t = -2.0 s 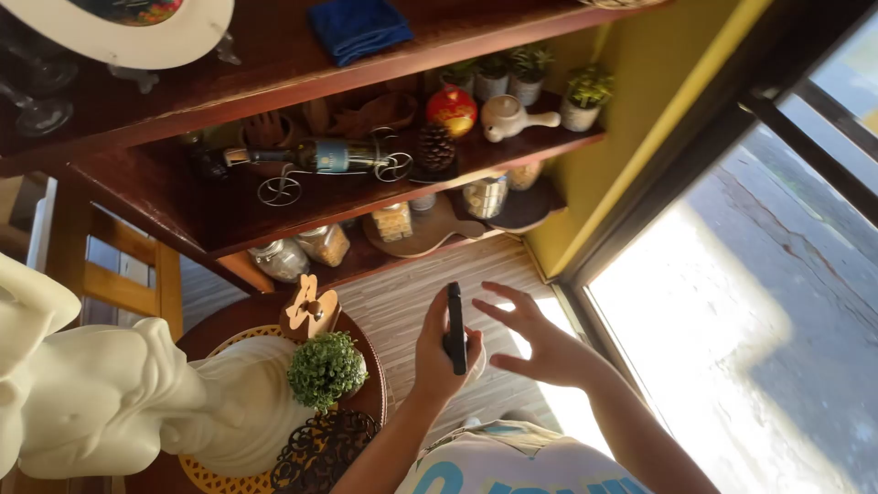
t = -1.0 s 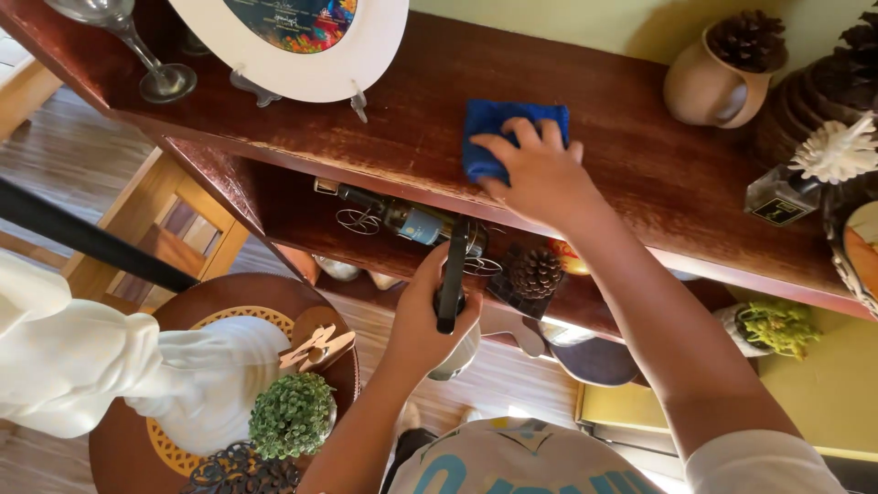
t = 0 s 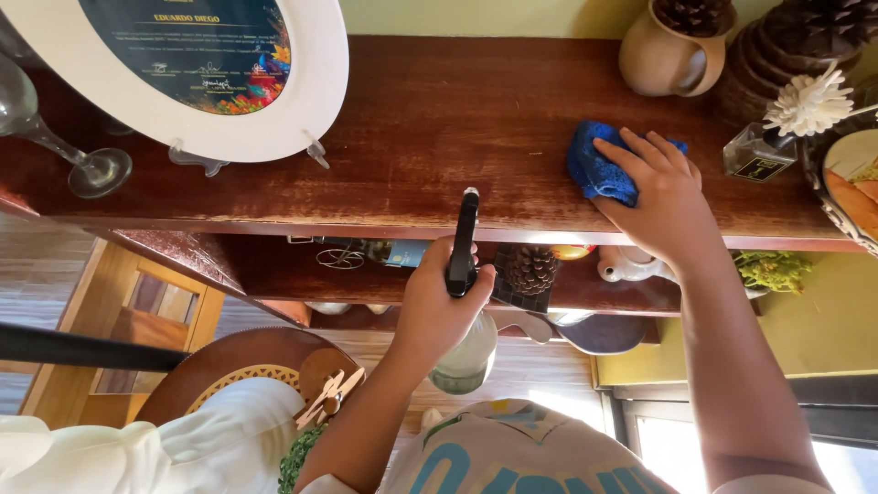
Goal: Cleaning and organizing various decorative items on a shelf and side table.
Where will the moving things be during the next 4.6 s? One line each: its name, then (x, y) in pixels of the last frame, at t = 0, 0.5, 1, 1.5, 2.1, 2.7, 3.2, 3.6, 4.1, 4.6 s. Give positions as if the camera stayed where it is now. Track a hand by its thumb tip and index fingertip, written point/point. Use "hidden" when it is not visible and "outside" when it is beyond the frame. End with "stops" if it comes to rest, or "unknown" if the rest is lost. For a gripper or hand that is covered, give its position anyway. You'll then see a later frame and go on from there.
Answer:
spray bottle with black trigger: (464, 316) (466, 308) (465, 305) (479, 303) (484, 285) (465, 312) (428, 314) (386, 300) (376, 292) (365, 305)
blue cleaning cloth: (610, 162) (607, 163) (607, 166) (607, 165) (613, 165) (609, 162) (629, 52) (530, 36) (437, 108) (435, 72)
left hand: (491, 269)/(469, 252) (492, 259)/(480, 242) (493, 255)/(479, 239) (506, 256)/(490, 218) (507, 231)/(502, 219) (490, 263)/(476, 243) (448, 274)/(433, 237) (408, 270)/(395, 226) (398, 266)/(387, 222) (388, 276)/(375, 230)
right hand: (597, 204)/(600, 141) (593, 205)/(598, 145) (591, 206)/(597, 150) (592, 205)/(598, 150) (594, 204)/(600, 150) (597, 201)/(602, 149) (636, 75)/(642, 22) (536, 67)/(514, 24) (454, 151)/(423, 123) (456, 95)/(433, 68)

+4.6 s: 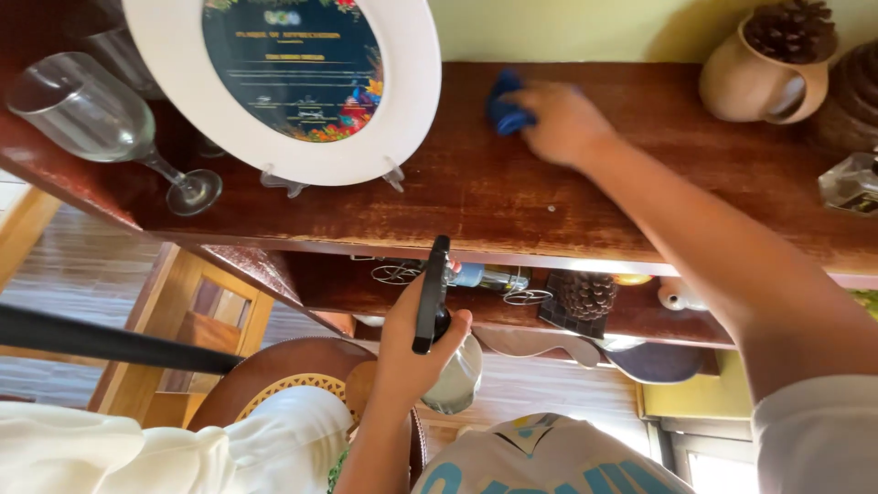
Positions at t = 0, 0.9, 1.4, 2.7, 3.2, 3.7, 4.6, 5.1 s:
spray bottle with black trigger: (443, 343) (435, 366) (444, 392) outside outside outside hidden hidden
blue cleaning cloth: (510, 104) (551, 222) (485, 166) (332, 451) outside outside outside outside
left hand: (467, 314)/(452, 266) (452, 331)/(436, 282) (464, 346)/(441, 301) outside outside outside outside outside
right hand: (526, 125)/(503, 98) (582, 244)/(537, 216) (514, 181)/(474, 158) (339, 446)/(321, 433) outside outside outside outside

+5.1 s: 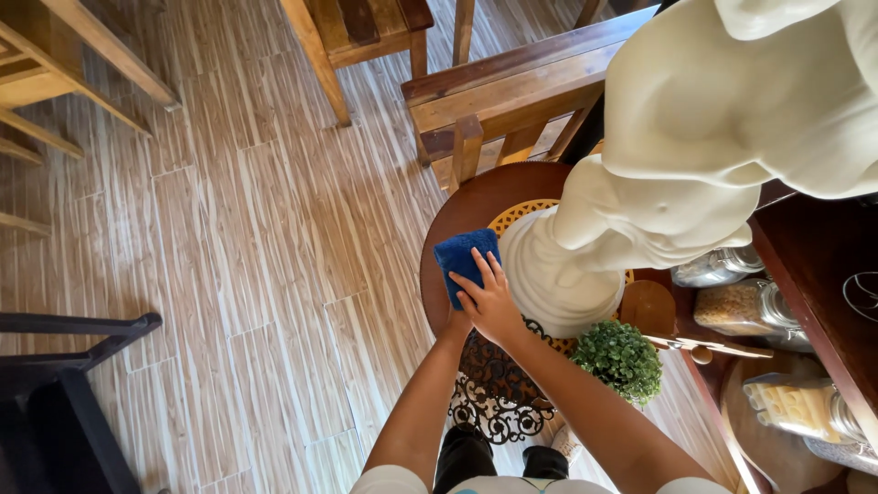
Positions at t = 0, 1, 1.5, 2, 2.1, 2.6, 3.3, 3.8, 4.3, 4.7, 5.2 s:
spray bottle with black trigger: hidden (472, 287) (470, 295) (533, 322) (551, 330) (698, 394) hidden hidden hidden hidden hidden
blue cleaning cloth: (466, 263) (479, 252) (472, 250) (485, 258) (485, 254) (485, 254) hidden hidden hidden hidden hidden
left hand: (471, 281)/(473, 263) (472, 292)/(452, 261) (468, 293)/(456, 261) (457, 292)/(432, 261) (491, 284)/(469, 256) outside outside outside outside outside outside
right hand: (457, 293)/(450, 274) (484, 281)/(471, 261) (470, 285)/(461, 257) (487, 295)/(485, 260) (519, 301)/(521, 264) outside outside unknown

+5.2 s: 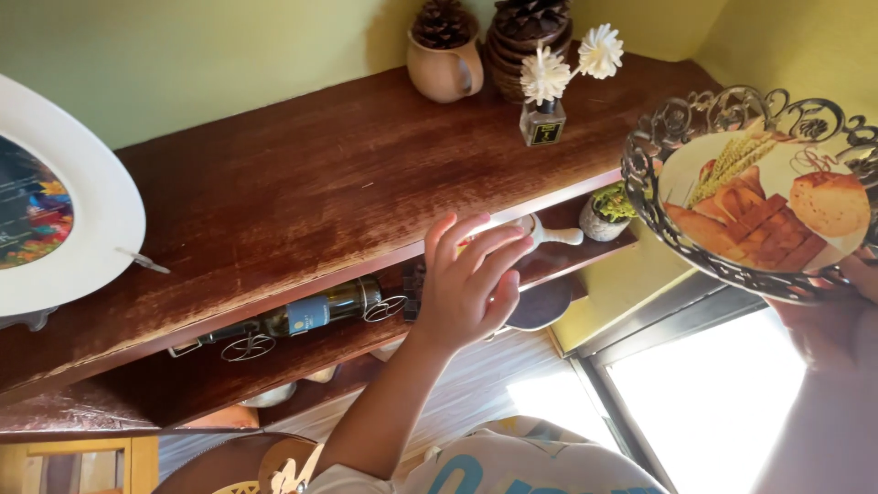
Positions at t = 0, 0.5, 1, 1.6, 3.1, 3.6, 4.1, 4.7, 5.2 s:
bread-print plate with ornate metal rim: (763, 200) (725, 279) (543, 306) (536, 297) (684, 142) (663, 121) (653, 121) stops
left hand: (512, 269)/(524, 241) (499, 212)/(503, 190) (450, 339)/(428, 275) (405, 166)/(398, 143) (716, 222)/(710, 189) (663, 193)/(691, 165) (680, 193)/(710, 150) (511, 217)/(501, 178) (414, 223)/(398, 195)
right hand: (836, 264)/(846, 238) (861, 373)/(853, 357) (679, 316)/(659, 304) (659, 294)/(637, 295) (825, 155)/(776, 136) (795, 129)/(751, 121) (832, 181)/(860, 163) (516, 177)/(515, 116) (456, 101)/(484, 58)

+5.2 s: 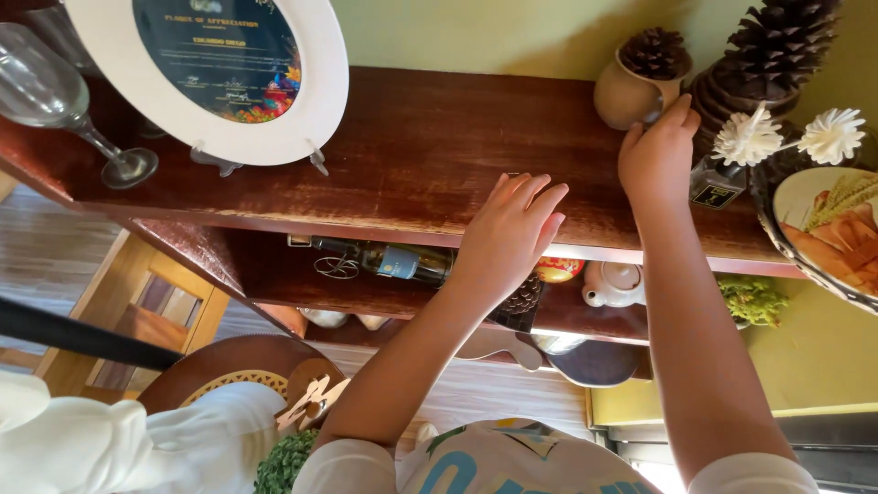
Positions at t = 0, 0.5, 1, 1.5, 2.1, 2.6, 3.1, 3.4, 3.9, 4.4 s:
beige ceramic jug holding a pine cone: (638, 86) (627, 88) (481, 90) (397, 86) (375, 85) stops
left hand: (561, 218)/(560, 187) (570, 185)/(566, 150) (523, 168)/(473, 117) (460, 153)/(406, 112) (443, 138)/(386, 107) (444, 142)/(383, 115) (506, 150)/(462, 126) (696, 184)/(692, 158) (833, 291)/outside (828, 283)/(860, 284)
right hand: (638, 126)/(689, 94) (649, 107)/(665, 113) (519, 103)/(529, 111) (440, 94)/(453, 91) (417, 87)/(427, 83) (414, 86)/(421, 81) (478, 89)/(483, 60) (799, 94)/(774, 83) outside outside

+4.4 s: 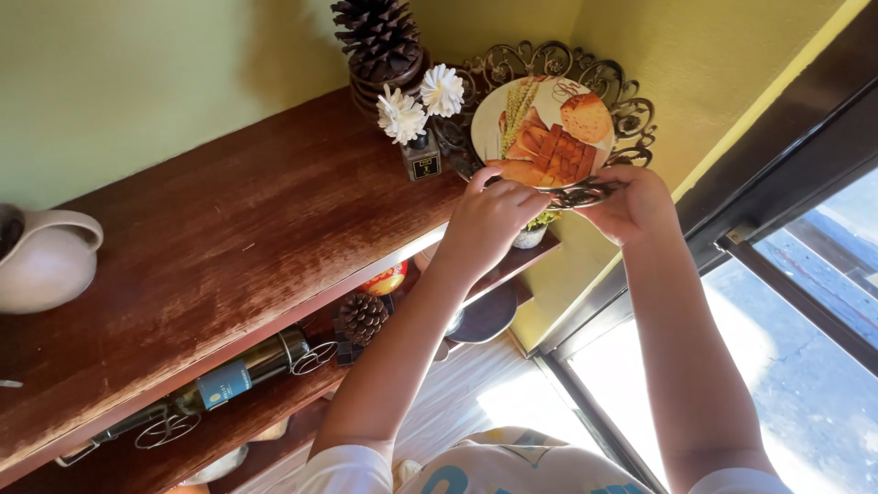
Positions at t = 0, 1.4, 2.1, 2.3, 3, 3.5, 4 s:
bread-print plate with ornate metal rim: (542, 132) (493, 328) (116, 167) (100, 141) (78, 114) (77, 139) (100, 139)
left hand: (527, 209)/(545, 197) (501, 373)/(437, 267) (226, 213)/(23, 153) (215, 181)/(3, 120) (141, 148)/outside (102, 167)/outside (125, 137)/outside
right hand: (607, 167)/(581, 157) (629, 296)/(604, 283) (269, 130)/(241, 89) (251, 112)/(230, 76) (136, 42)/(117, 29) (98, 48)/(82, 42) (109, 52)/(98, 41)

